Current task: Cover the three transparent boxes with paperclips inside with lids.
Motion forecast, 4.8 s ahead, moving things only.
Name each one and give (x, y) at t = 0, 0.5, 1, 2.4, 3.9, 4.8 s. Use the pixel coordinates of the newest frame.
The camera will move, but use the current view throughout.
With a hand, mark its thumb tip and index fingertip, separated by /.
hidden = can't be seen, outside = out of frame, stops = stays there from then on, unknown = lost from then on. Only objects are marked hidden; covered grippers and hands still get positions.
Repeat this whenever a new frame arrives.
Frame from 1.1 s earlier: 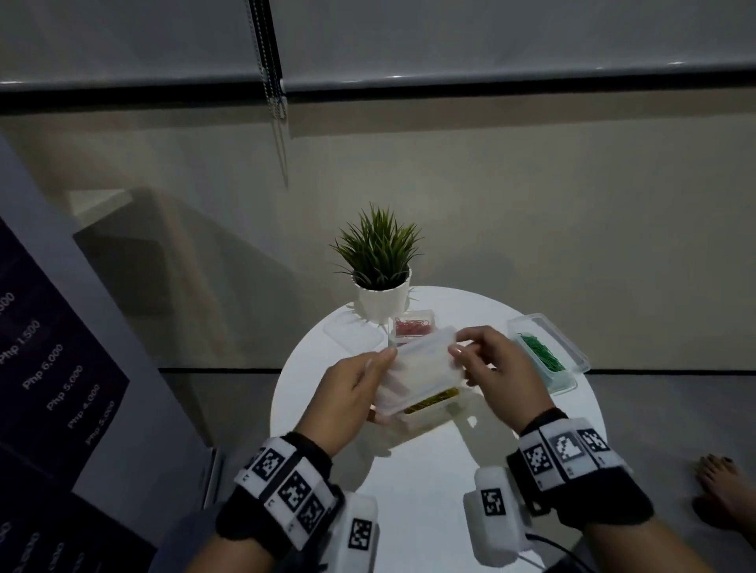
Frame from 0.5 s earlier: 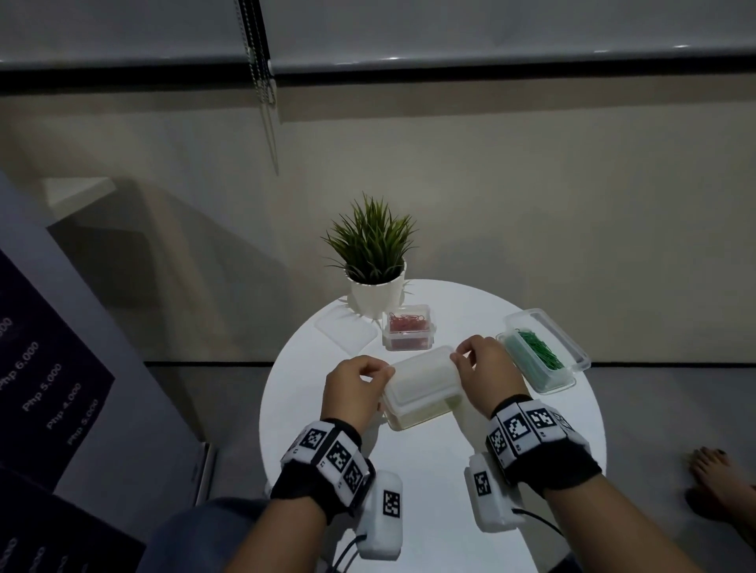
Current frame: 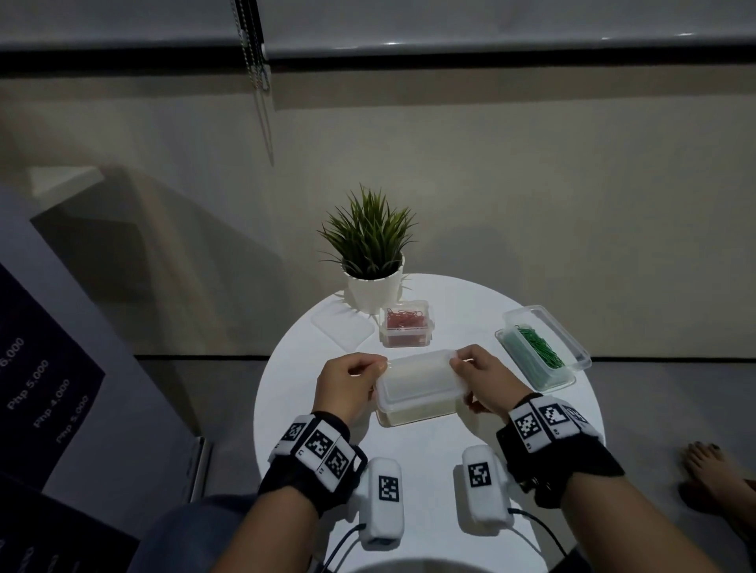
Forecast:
clear box of yellow paperclips: (419, 401) (420, 413) (418, 422) (461, 319) stops
frosted rectangular lid: (419, 378) (421, 392) (419, 401) (462, 299) stops
clear box of green paperclips: (535, 357) (535, 357) (535, 357) (535, 357) (535, 357) (422, 425)
clear rectangular lid: (550, 336) (550, 336) (550, 336) (550, 336) (435, 358) (426, 400)
small flat translucent lid: (343, 325) (343, 325) (343, 325) (350, 340) hidden hidden
left hand: (380, 367)/(387, 364) (380, 355)/(376, 372) (385, 354)/(372, 378) (339, 357)/(348, 347) (430, 383)/(427, 329) (393, 382)/(387, 401)
right hand: (453, 358)/(453, 366) (440, 364)/(436, 396) (448, 391)/(444, 414) (482, 316)/(474, 340) (469, 355)/(459, 351) (448, 395)/(446, 366)

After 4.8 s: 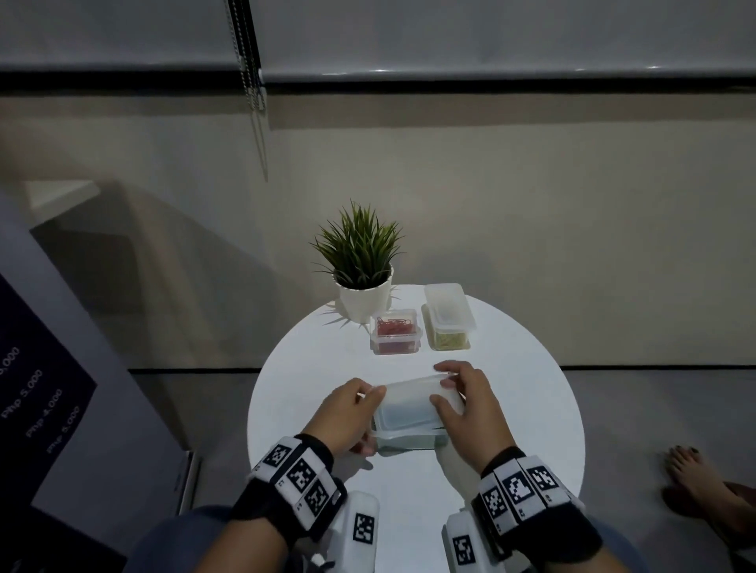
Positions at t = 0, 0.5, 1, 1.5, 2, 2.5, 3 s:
clear box of green paperclips: (412, 430) (415, 422) (418, 422) (420, 423) (420, 420) (418, 417) (438, 404)
clear rectangular lid: (416, 403) (416, 399) (418, 397) (420, 400) (420, 398) (418, 395) (440, 381)
left hand: (384, 385)/(378, 404) (384, 376)/(383, 394) (385, 371)/(382, 394) (386, 373)/(391, 387) (384, 371)/(383, 388) (380, 369)/(385, 385) (402, 358)/(405, 375)
right hand: (437, 397)/(434, 369) (452, 384)/(452, 374) (452, 377)/(451, 380) (453, 384)/(443, 381) (448, 373)/(446, 406) (443, 371)/(456, 404) (453, 369)/(483, 388)

